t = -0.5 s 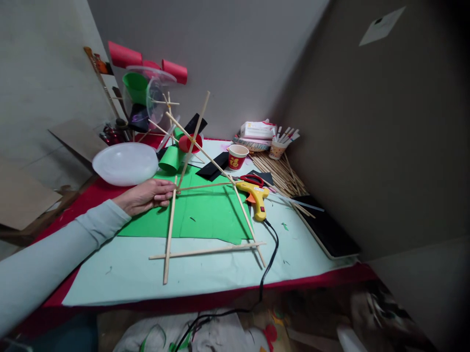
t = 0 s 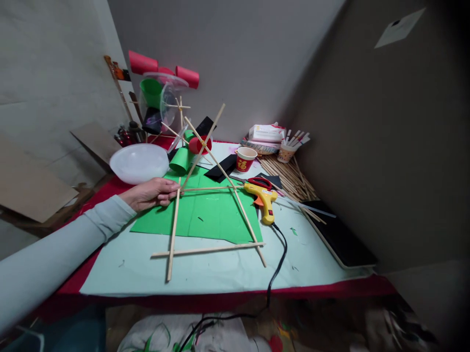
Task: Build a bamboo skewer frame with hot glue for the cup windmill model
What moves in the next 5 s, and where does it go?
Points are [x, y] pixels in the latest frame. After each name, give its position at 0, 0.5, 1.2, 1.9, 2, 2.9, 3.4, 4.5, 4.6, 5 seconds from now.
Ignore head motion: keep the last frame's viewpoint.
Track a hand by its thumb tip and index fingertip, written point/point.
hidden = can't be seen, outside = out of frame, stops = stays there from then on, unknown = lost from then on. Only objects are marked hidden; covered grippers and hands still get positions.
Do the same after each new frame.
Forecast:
left hand: [183, 189]/[176, 192] [181, 182]/[175, 191] [179, 184]/[179, 188] [179, 184]/[178, 189] [179, 184]/[178, 189] [179, 187]/[185, 185] [179, 186]/[184, 186] [197, 165]/[198, 166] [198, 165]/[198, 167] [198, 167]/[199, 171]

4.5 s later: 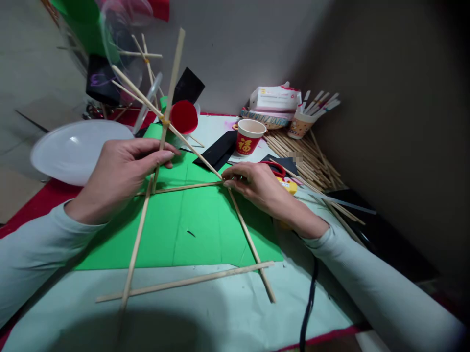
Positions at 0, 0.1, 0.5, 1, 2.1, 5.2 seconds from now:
bamboo skewer frame: [188, 187] [188, 186] [190, 187] [188, 187] [186, 186] [174, 191]
left hand: [175, 152]/[179, 152] [176, 152]/[179, 155] [176, 155]/[179, 162] [175, 156]/[178, 162] [226, 180]/[222, 183] unknown
right hand: [225, 182]/[222, 181] [222, 185]/[221, 182] [229, 180]/[228, 187] [229, 181]/[227, 186] [246, 228]/[235, 225] unknown

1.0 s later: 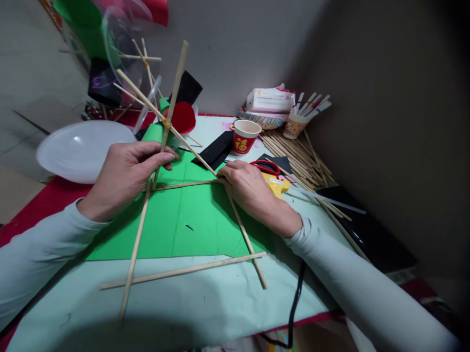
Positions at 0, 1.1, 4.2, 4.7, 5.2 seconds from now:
bamboo skewer frame: [187, 185] [185, 183] [173, 188] stops
left hand: [174, 155]/[177, 160] [223, 177]/[219, 180] unknown
right hand: [226, 178]/[224, 183] [242, 222]/[231, 220] outside unknown

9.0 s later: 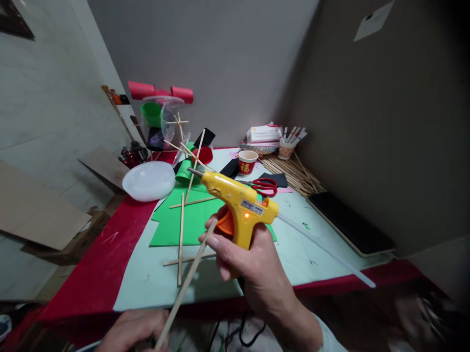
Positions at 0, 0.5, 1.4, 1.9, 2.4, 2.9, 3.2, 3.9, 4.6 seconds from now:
bamboo skewer frame: [202, 200] [202, 200] [202, 200] [211, 196] [213, 193] [215, 193] [213, 194] stops
single bamboo stick: [184, 288] [136, 278] [141, 141] [195, 151] [198, 154] [200, 158] [197, 161] [170, 155] [194, 187]
yellow hot glue gun: [243, 206] [238, 218] [280, 183] [289, 178] [287, 179] stops
right hand: [202, 232]/[210, 227] [207, 225]/[213, 227] [278, 180]/[265, 195] [288, 177]/[276, 184] [287, 176]/[273, 185] [287, 177]/[271, 186] [286, 177]/[272, 187] [287, 178]/[274, 187] [285, 181]/[271, 187]

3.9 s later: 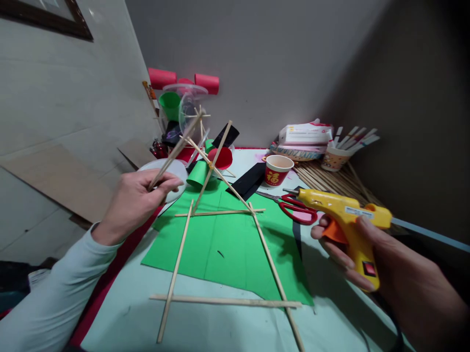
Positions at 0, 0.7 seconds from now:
single bamboo stick: [173, 155] [203, 196]
left hand: [181, 182]/[182, 187] [187, 214]/[185, 219]

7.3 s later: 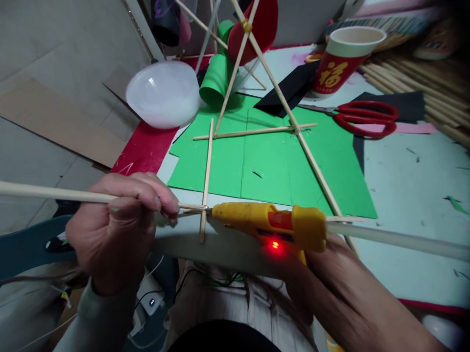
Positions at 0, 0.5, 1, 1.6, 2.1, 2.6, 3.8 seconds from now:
single bamboo stick: [107, 198] [112, 199] [115, 198] [99, 159] [176, 166] [162, 165] hidden
yellow hot glue gun: [273, 227] [273, 226] [341, 218] [394, 211] [383, 212] [387, 208] hidden
left hand: [132, 196]/[163, 207] [148, 198]/[169, 209] [175, 191]/[185, 215] [195, 192]/[203, 219] [206, 195]/[207, 222] [216, 197]/[214, 217] unknown
right hand: [279, 270]/[280, 284] [273, 262]/[286, 291] [356, 225]/[294, 252] [406, 206]/[339, 239] [412, 204]/[308, 239] [403, 205]/[324, 235] unknown

